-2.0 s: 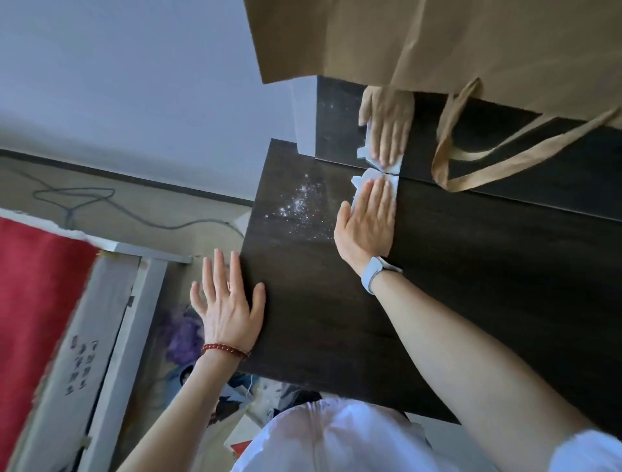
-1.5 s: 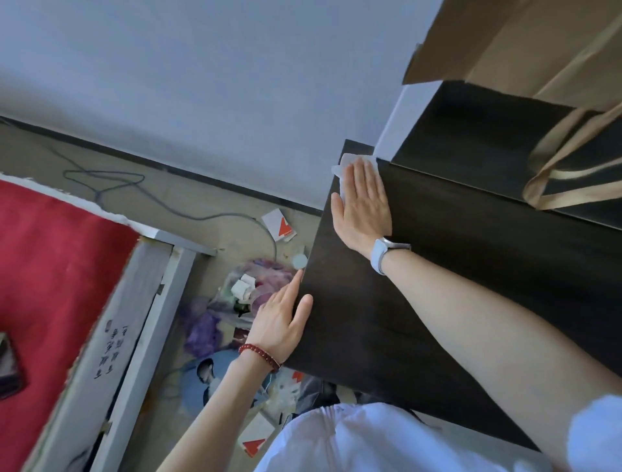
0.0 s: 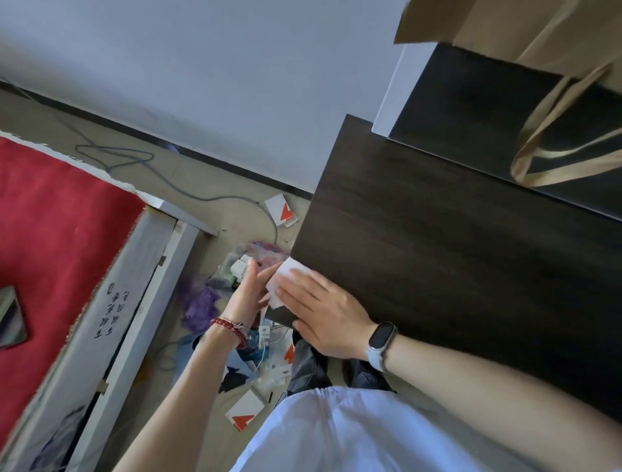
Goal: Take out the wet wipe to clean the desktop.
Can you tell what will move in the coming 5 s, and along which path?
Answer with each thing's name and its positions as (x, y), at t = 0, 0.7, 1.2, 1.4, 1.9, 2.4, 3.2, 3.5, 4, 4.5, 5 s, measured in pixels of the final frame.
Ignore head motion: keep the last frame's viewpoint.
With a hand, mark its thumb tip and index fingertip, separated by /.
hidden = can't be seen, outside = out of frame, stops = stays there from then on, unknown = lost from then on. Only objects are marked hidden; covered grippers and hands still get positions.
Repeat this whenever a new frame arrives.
white wet wipe: (287, 278) (348, 128) (312, 188) (286, 250) (391, 316) outside outside outside outside outside outside
left hand: (261, 256)/(280, 262) (300, 239)/(299, 218) (254, 233)/(284, 240) (241, 238)/(273, 245) (333, 297)/(324, 270) (540, 403)/(542, 364) outside outside outside outside outside
right hand: (296, 319)/(280, 282) (332, 152)/(349, 124) (303, 218)/(308, 188) (280, 287)/(282, 253) (383, 354)/(384, 317) (605, 437)/(612, 406) outside outside outside outside outside

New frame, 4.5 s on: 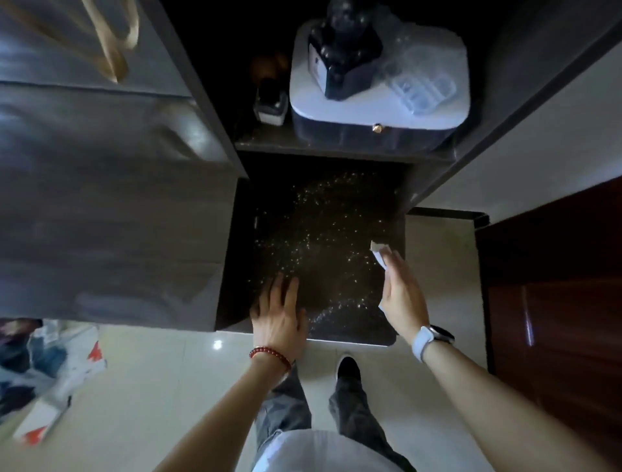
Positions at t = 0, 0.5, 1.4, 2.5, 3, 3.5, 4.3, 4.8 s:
white wet wipe: (381, 255) (331, 303) (344, 210) (338, 164) (285, 244) (285, 217) (259, 221) (255, 259)
left hand: (302, 309)/(292, 278) (295, 306)/(284, 283) (294, 305)/(283, 281) (293, 304)/(283, 279) (293, 302)/(282, 278) (294, 303)/(283, 279) (290, 308)/(278, 282) (269, 338)/(261, 314)
right hand: (385, 272)/(375, 247) (344, 339)/(333, 308) (335, 236)/(348, 207) (324, 184)/(341, 162) (302, 268)/(287, 243) (294, 240)/(287, 216) (266, 244)/(255, 216) (268, 276)/(247, 260)

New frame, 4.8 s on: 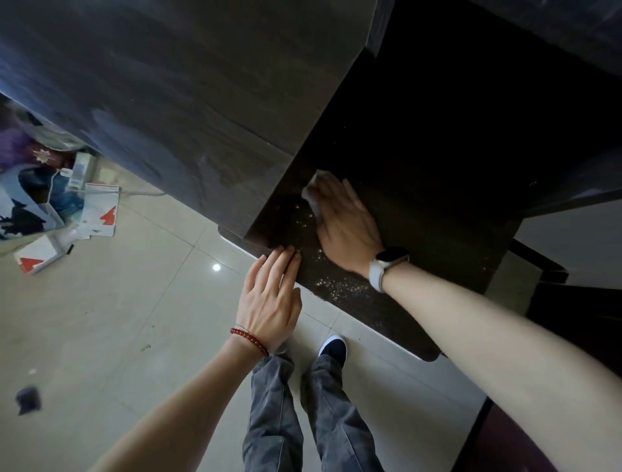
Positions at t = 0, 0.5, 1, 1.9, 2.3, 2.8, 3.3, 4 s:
white wet wipe: (314, 191) (340, 146) (342, 148) (327, 172) (308, 237) (331, 205) (372, 306) (346, 286)
left hand: (291, 287)/(292, 256) (279, 290)/(271, 264) (281, 293)/(274, 262) (288, 294)/(276, 262) (267, 288)/(271, 257) (264, 292)/(264, 261) (286, 303)/(285, 275) (268, 291)/(268, 261)
right hand: (321, 217)/(304, 188) (342, 170)/(342, 133) (341, 173)/(344, 136) (330, 203)/(326, 164) (309, 266)/(281, 238) (308, 233)/(305, 196) (369, 340)/(348, 305) (339, 316)/(340, 278)

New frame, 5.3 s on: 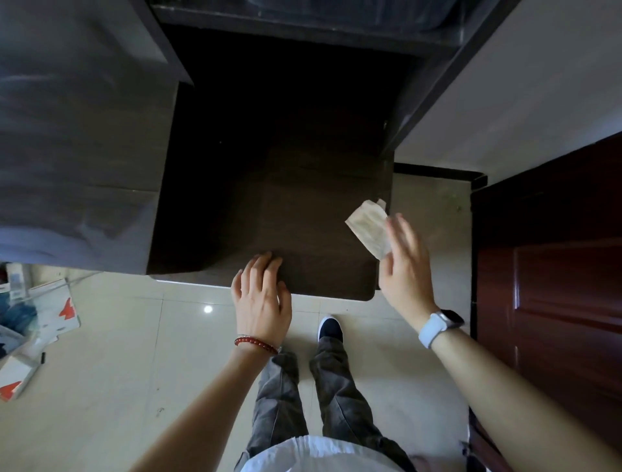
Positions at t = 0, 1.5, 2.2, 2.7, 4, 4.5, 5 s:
white wet wipe: (370, 228) (352, 174) (367, 188) (367, 106) (261, 92) (243, 166) (238, 264)
left hand: (280, 281)/(276, 264) (281, 285)/(278, 259) (266, 264)/(258, 248) (280, 180)/(262, 150) (248, 204)/(236, 176) (241, 246)/(227, 223) (217, 315)/(208, 291)
right hand: (390, 255)/(388, 220) (333, 198)/(343, 166) (343, 212)/(356, 178) (333, 109)/(367, 93) (240, 107)/(244, 82) (237, 194)/(218, 165) (234, 290)/(207, 270)

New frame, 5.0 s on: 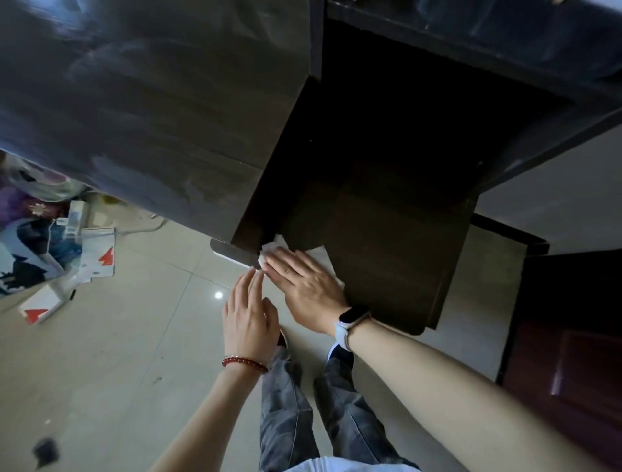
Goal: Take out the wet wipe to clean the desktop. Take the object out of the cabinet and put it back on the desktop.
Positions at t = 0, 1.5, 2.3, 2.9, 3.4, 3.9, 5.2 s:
white wet wipe: (296, 259) outside outside hidden hidden hidden hidden
small clear plastic case: hidden outside outside outside outside outside (255, 113)
left hand: (265, 302)/(261, 277) (358, 461)/(372, 422) outside outside unknown
right hand: (287, 283)/(266, 256) outside outside outside unknown

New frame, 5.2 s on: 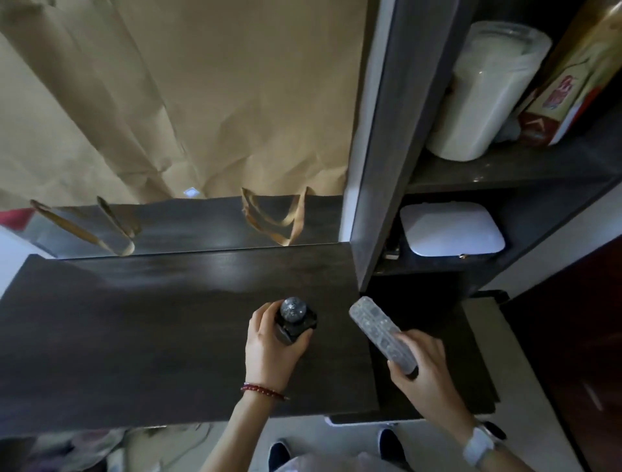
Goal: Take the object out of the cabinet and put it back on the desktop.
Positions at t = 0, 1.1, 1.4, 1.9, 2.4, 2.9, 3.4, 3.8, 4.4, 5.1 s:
black ink bottle: (294, 320) (10, 302) (11, 278) (15, 270) (3, 269) hidden hidden hidden hidden hidden
small clear plastic case: (382, 334) (122, 290) (96, 289) (97, 286) (163, 311) outside (472, 386) (419, 347) (431, 329) (463, 327)
left hand: (308, 332)/(286, 304) (41, 307)/(17, 296) (40, 280)/(20, 276) (51, 274)/(20, 272) (131, 315)/(122, 290) (391, 418)/(387, 378) (417, 351)/(408, 325) (389, 351)/(369, 319) (392, 347)/(372, 318) (444, 249)/(404, 240)
right hand: (389, 371)/(391, 338) (135, 314)/(134, 291) (104, 312)/(108, 288) (104, 309)/(110, 285) (167, 339)/(174, 312) outside (469, 407)/(481, 388) (434, 363)/(424, 343) (444, 343)/(429, 319) (487, 246)/(500, 225)

